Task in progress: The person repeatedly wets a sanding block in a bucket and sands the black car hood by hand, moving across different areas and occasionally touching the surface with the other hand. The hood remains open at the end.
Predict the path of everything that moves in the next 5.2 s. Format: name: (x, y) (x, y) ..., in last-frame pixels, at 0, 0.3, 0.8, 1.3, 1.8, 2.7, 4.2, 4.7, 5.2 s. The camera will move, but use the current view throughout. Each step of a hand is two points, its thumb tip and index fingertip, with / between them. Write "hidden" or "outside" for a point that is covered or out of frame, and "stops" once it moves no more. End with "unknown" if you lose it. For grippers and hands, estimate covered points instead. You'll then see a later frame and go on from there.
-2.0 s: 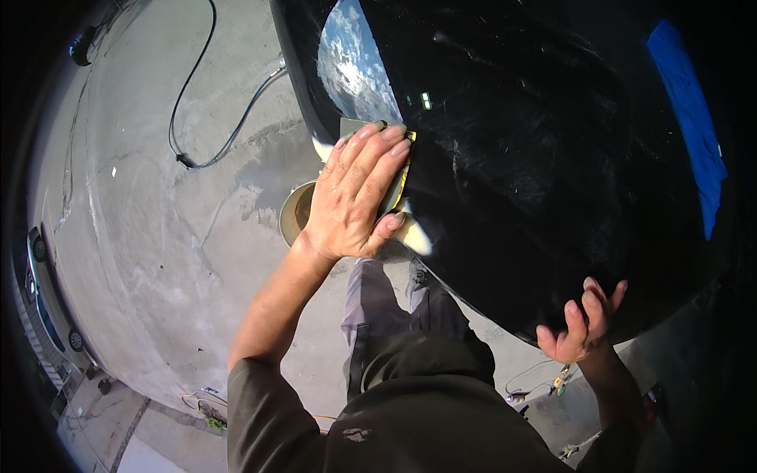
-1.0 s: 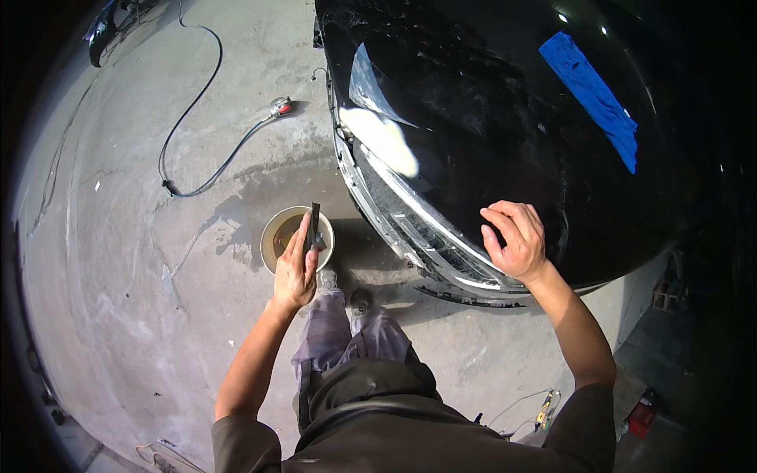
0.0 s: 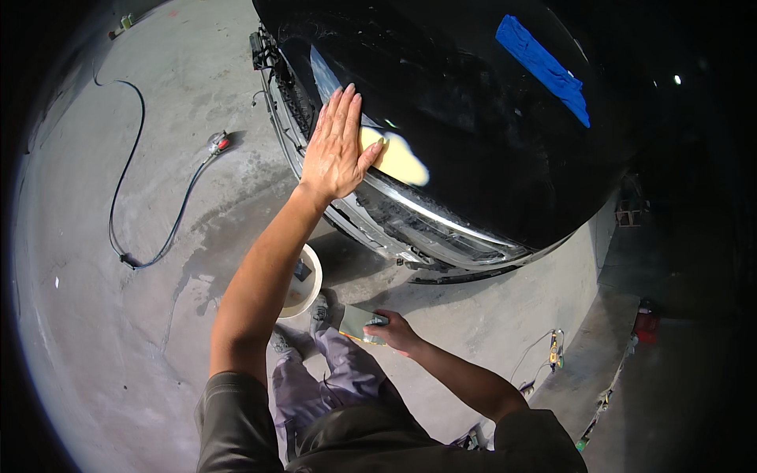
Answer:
gray-green sanding block with yellow edge: (361, 324) (365, 321) (356, 318) (352, 310) (310, 319) (286, 266) (333, 87) (374, 121) (328, 88)
left hand: (379, 141)/(356, 94) (408, 167)/(382, 112) (440, 205)/(416, 145) (388, 185)/(377, 130) (422, 221)/(419, 152) (243, 291)/(241, 267) (257, 237)/(251, 219) (261, 256)/(260, 244) (258, 248)/(256, 239)
right hand: (361, 329)/(362, 322) (368, 325)/(365, 319) (357, 320)/(358, 318) (358, 315)/(350, 308) (316, 318)/(301, 307) (288, 265)/(284, 253) (341, 131)/(319, 101) (352, 138)/(342, 98) (310, 113)/(314, 72)

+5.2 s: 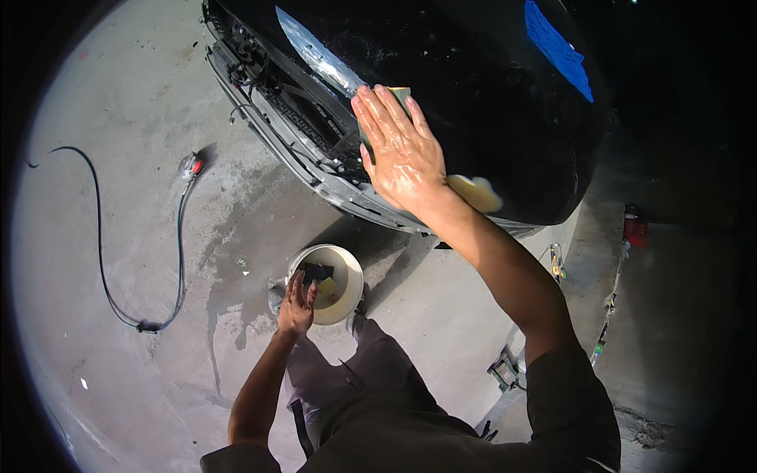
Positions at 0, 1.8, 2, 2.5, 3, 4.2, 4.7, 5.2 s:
gray-green sanding block with yellow edge: (384, 121) (347, 292) (323, 272) (361, 267) (462, 175) (397, 108) (428, 142) (399, 117)
left hand: (313, 282)/(300, 269) (323, 312)/(316, 305) (284, 338)/(278, 334) (288, 319)/(285, 314) (280, 280)/(279, 274) (320, 294)/(316, 289) (314, 287)/(314, 285) (315, 295)/(316, 291)
right hand: (367, 153)/(360, 101) (347, 294)/(341, 288) (323, 267)/(319, 262) (364, 260)/(347, 251) (436, 180)/(429, 149) (404, 144)/(374, 133) (415, 158)/(389, 148) (408, 158)/(382, 148)

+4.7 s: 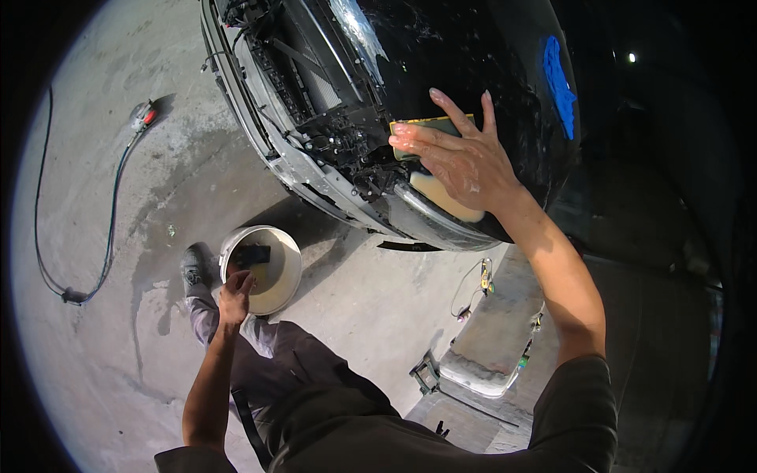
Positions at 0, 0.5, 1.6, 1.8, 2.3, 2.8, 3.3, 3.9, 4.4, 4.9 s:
gray-green sanding block with yellow edge: (432, 137) (408, 103) (400, 146) (407, 141) (402, 131) (423, 173) (482, 260) (434, 179) (494, 199) (501, 199)
left hand: (253, 273)/(253, 270) (253, 281)/(254, 277) (218, 249)/(220, 241) (202, 218)/(203, 209) (219, 249)/(223, 233) (254, 240)/(257, 222) (418, 288)/(416, 228) (420, 192)/(441, 161) (504, 191)/(498, 170) (507, 190)/(500, 173)
right hand: (412, 149)/(388, 132) (403, 148)/(380, 130) (381, 169)/(382, 125) (376, 156)/(390, 110) (382, 147)/(403, 108) (400, 186)/(412, 161) (482, 265)/(478, 254) (539, 233)/(546, 216) (542, 158)/(548, 137) (540, 164)/(545, 137)

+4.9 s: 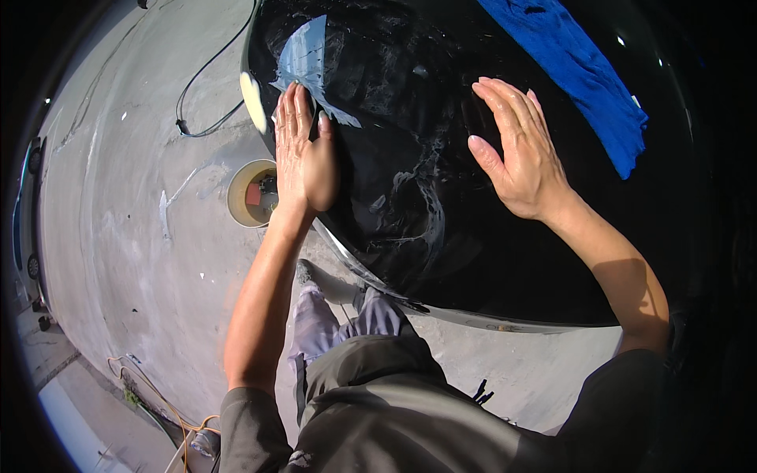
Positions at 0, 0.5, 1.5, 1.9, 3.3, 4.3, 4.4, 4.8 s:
gray-green sanding block with yellow edge: (300, 118) (363, 167) (295, 111) (247, 63) (245, 56) (253, 41) (253, 73) (249, 54)
left hand: (343, 131)/(317, 91) (383, 174)/(361, 123) (292, 143)/(283, 113) (253, 69)/(250, 46) (250, 70)/(253, 42) (255, 52)/(264, 26) (255, 62)/(265, 35) (250, 50)/(261, 27)
right hand: (473, 140)/(481, 86) (471, 144)/(479, 85) (492, 161)/(493, 96) (501, 163)/(510, 105) (531, 187)/(543, 125) (517, 191)/(521, 120) (515, 189)/(521, 122) (511, 187)/(520, 123)

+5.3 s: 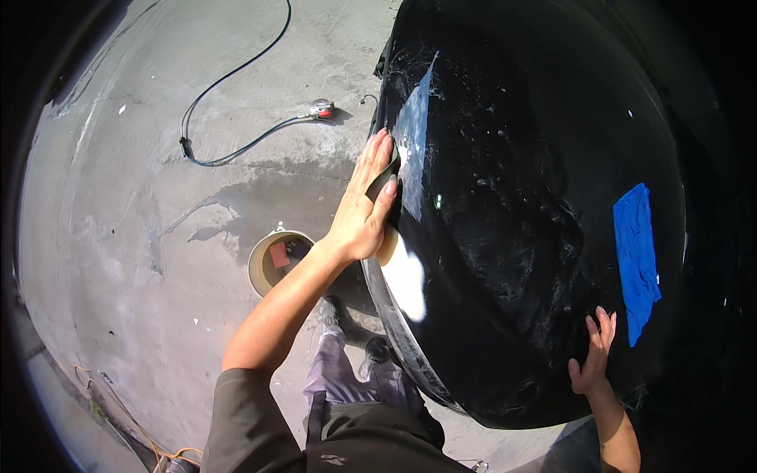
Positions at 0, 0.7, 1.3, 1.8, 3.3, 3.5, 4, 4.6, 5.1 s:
gray-green sanding block with yellow edge: (384, 175) (358, 174) (355, 204) (361, 200) (420, 296) (436, 316) (451, 325) (425, 326) (409, 296)
left hand: (398, 169)/(391, 123) (354, 157)/(377, 162) (344, 225)/(355, 236) (361, 195)/(376, 205) (454, 302)/(419, 264) (458, 328)/(443, 292) (463, 347)/(461, 306) (450, 334)/(438, 286) (430, 302)/(401, 256)
right hand: (571, 357)/(591, 318) (572, 352)/(590, 311) stops

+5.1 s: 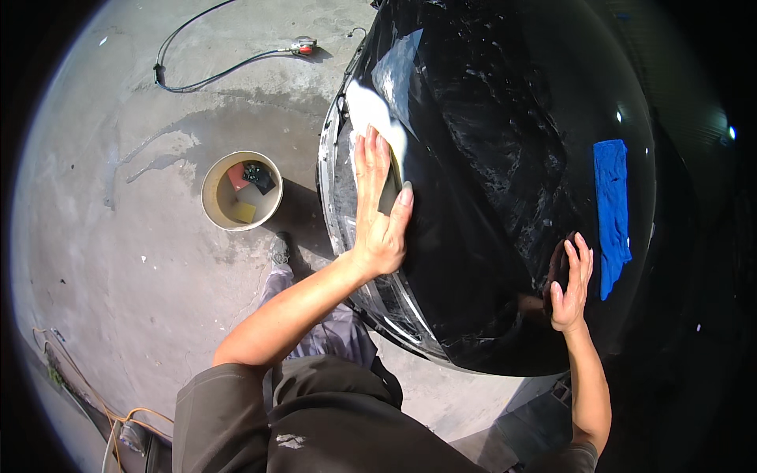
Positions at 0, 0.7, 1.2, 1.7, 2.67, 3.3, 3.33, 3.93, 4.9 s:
gray-green sanding block with yellow edge: (383, 183) (398, 284) (234, 198) hidden hidden hidden hidden hidden hidden
left hand: (406, 193)/(380, 139) (395, 300)/(402, 264) (238, 206)/(229, 198) (398, 69)/(393, 26) (522, 307)/(525, 265) (316, 419)/(305, 418) (321, 421)/(311, 420) (366, 427)/(364, 426) (459, 344)/(476, 316)
right hand: (552, 282)/(569, 240) (545, 251)/(567, 221) (548, 267)/(570, 231) (551, 286)/(570, 243) (537, 234)/(559, 199) (534, 248)/(565, 210) (533, 257)/(567, 219) (528, 323)/(554, 301) (518, 360)/(546, 337)

